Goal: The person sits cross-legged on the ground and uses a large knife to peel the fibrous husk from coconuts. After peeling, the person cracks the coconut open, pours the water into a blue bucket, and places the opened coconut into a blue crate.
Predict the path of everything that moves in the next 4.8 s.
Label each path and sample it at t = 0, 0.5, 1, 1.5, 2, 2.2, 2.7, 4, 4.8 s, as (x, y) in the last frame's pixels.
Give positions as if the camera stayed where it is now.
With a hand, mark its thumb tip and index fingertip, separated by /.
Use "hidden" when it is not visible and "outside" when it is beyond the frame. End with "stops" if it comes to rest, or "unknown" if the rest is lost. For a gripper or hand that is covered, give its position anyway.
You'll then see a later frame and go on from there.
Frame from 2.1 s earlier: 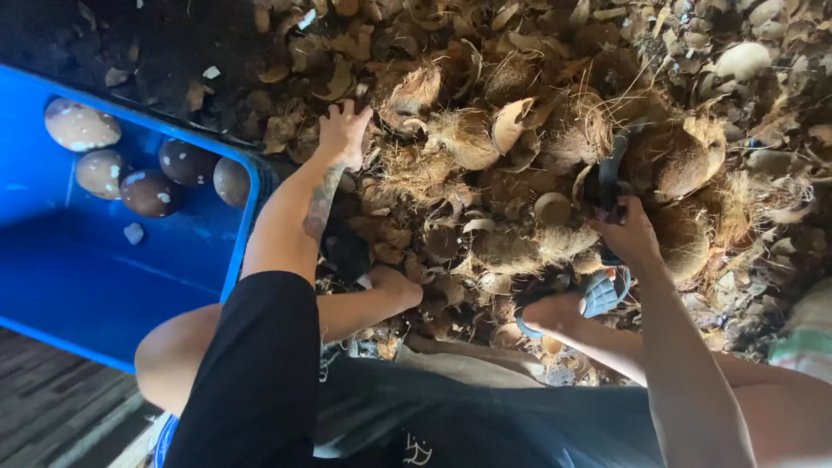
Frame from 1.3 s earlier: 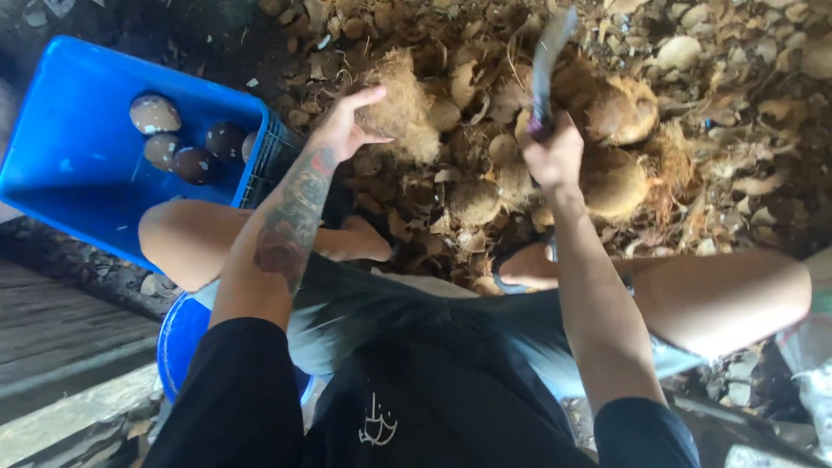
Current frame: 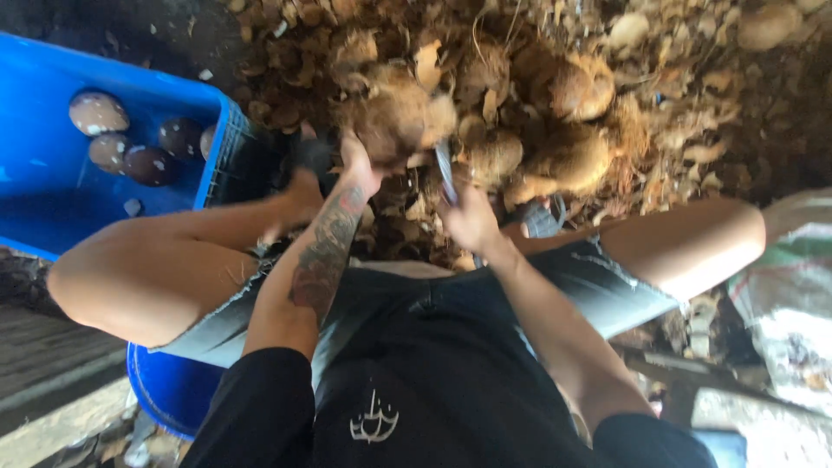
large curved knife: (445, 172) (518, 122) (573, 129) (493, 157) (463, 166) (524, 162) (517, 134) (515, 119) (515, 119)
brown coconut: (387, 126) (395, 134) (407, 138) (425, 137) (416, 138) (408, 130) (409, 125) (430, 179) (455, 167)
piece of coconut husk: hidden hidden hidden hidden hidden hidden hidden (441, 133) (562, 91)
left hand: (344, 118)/(359, 134) (359, 92)/(360, 102) (373, 138)/(381, 151) (395, 112)/(403, 119) (388, 104)/(398, 117) (394, 100)/(404, 113) (413, 109)/(421, 122) (430, 146)/(459, 186) (439, 162)/(463, 133)
right hand: (436, 204)/(436, 213) (439, 195)/(443, 204) (449, 162)/(458, 167) (457, 215)/(447, 227) (454, 206)/(449, 225) (461, 187)/(463, 188) (484, 179)/(476, 184) (464, 101)/(440, 142) (616, 56)/(573, 71)

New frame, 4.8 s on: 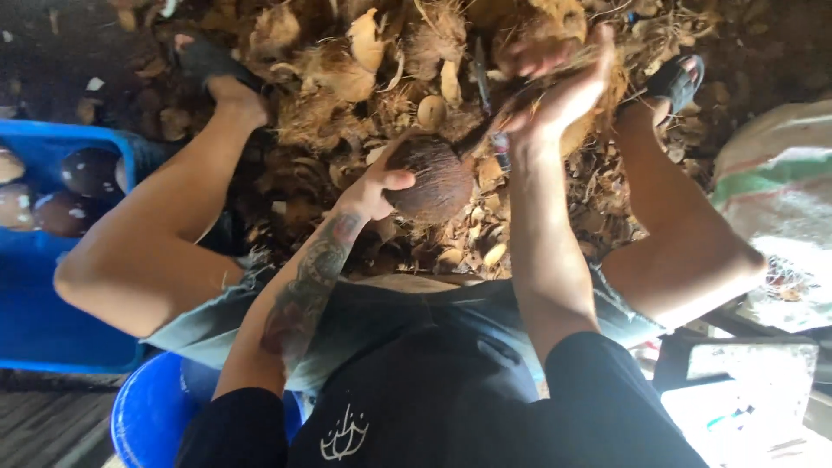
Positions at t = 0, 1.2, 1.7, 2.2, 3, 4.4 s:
large curved knife: (486, 97) (493, 87) (507, 100) (521, 197) (412, 209) (415, 201)
brown coconut: (428, 178) (333, 147) (365, 161) (350, 167) (355, 164) (355, 162)
left hand: (409, 180)/(429, 133) (283, 116)/(329, 110) (335, 129)/(362, 129) (320, 134)/(341, 144) (334, 132)/(341, 132) (328, 127)/(327, 135)
right hand: (607, 29)/(555, 56) (480, 135)/(505, 126) (467, 177)/(476, 152) (433, 282)/(426, 270) (418, 267)/(418, 271) (412, 259)/(412, 250)

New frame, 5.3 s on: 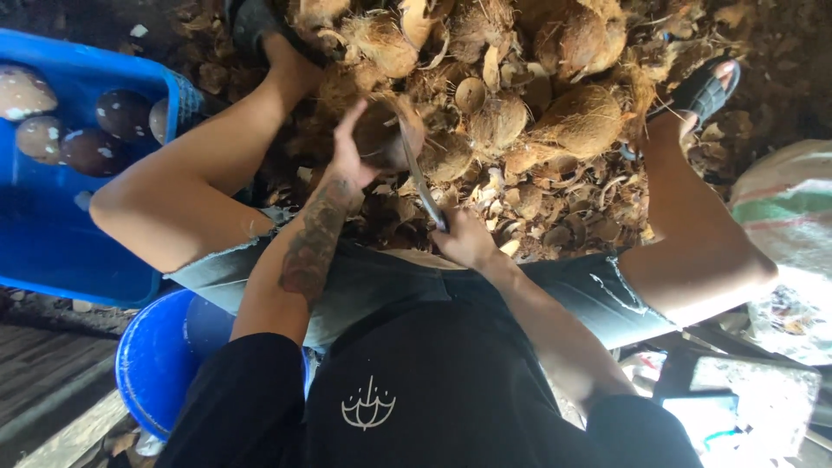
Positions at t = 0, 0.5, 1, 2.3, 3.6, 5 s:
large curved knife: (420, 182) (428, 178) (476, 140) (485, 186) (433, 166) (459, 187)
left hand: (361, 98)/(384, 107) (366, 97)/(385, 107) (341, 90)/(378, 87) (371, 100)/(388, 112) (364, 87)/(376, 95) (359, 85)/(376, 94)
right hand: (436, 238)/(435, 229) (424, 222)/(433, 210) (437, 230)/(440, 220) (440, 219)/(436, 196) (443, 217)/(442, 207) (448, 212)/(447, 235)

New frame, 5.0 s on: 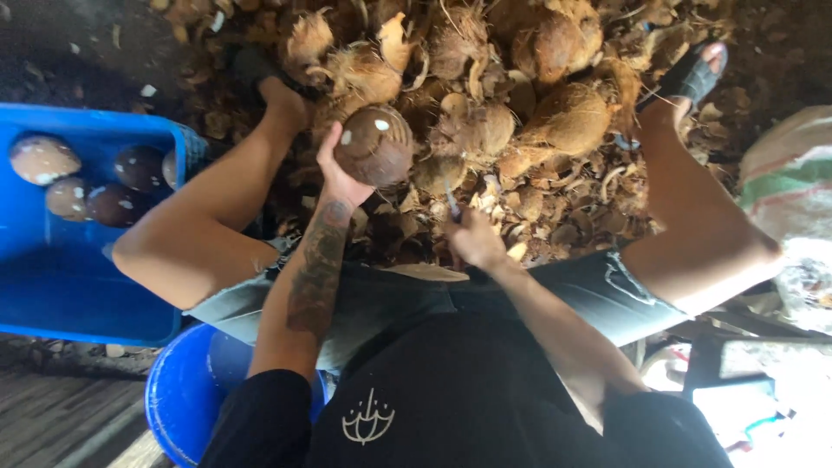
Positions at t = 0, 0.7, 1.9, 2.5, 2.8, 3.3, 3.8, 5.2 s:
large curved knife: (450, 195) (421, 185) (466, 195) (421, 185) (471, 166) (453, 183) (434, 190) (451, 194)
left hand: (344, 111)/(362, 117) (362, 121)/(382, 123) (361, 123)/(369, 129) (359, 119)/(376, 122) (351, 119)/(374, 122) (348, 115)/(374, 117) (358, 126)/(381, 129) (353, 117)/(380, 115)
right hand: (441, 220)/(443, 242) (431, 233)/(432, 227) (445, 231)/(440, 226) (442, 230)/(441, 245) (468, 204)/(462, 208) (444, 220)/(446, 239) (444, 241)/(443, 242) (435, 230)/(439, 249)

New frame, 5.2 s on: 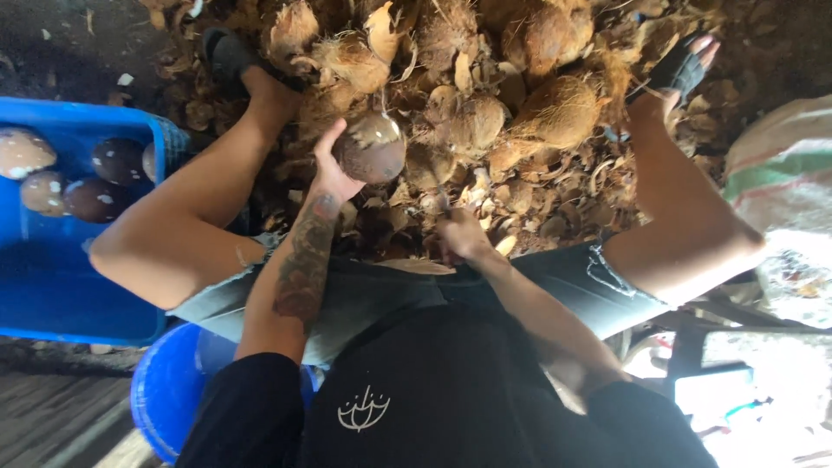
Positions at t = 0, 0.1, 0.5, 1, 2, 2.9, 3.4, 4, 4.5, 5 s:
large curved knife: (442, 198) (449, 201) (419, 190) (520, 234) (451, 177) (517, 228) (491, 184) (496, 211) (422, 188) (430, 200)
left hand: (339, 121)/(367, 119) (323, 111)/(360, 107) (328, 126)/(353, 130) (339, 123)/(362, 132) (319, 123)/(359, 111) (350, 121)/(361, 136) (350, 124)/(367, 139) (342, 121)/(365, 134) (337, 115)/(366, 118) (324, 116)/(352, 114)
right hand: (426, 234)/(431, 253) (441, 227)/(440, 244) (426, 235)/(429, 225) (436, 240)/(437, 237) (442, 226)/(436, 225) (434, 230)/(440, 228) (442, 236)/(440, 240) (440, 245)/(441, 235) (430, 251)/(429, 250) (431, 239)/(434, 243)

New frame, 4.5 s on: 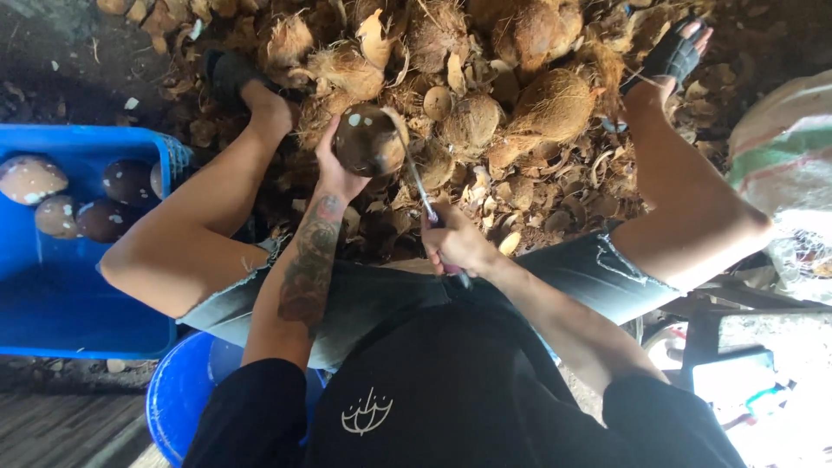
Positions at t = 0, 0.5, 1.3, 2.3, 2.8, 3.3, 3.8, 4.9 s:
large curved knife: (419, 185) (428, 198) (463, 176) (411, 210) (470, 161) (433, 185) (441, 189) (413, 183)
brown coconut: (368, 140) (360, 143) (357, 142) (371, 158) (380, 162) (380, 156) (361, 153) (370, 155)
left hand: (334, 119)/(362, 122) (321, 120)/(349, 118) (327, 116)/(356, 119) (349, 123)/(373, 129) (347, 130)/(374, 128) (361, 130)/(371, 131) (336, 110)/(363, 110) (360, 132)/(373, 134)
right hand: (429, 247)/(429, 245) (431, 236)/(434, 240) (448, 206)/(446, 226) (431, 245)/(435, 234) (450, 219)/(446, 218) (439, 236)/(436, 241) (443, 225)/(444, 234) (420, 231)/(423, 226)

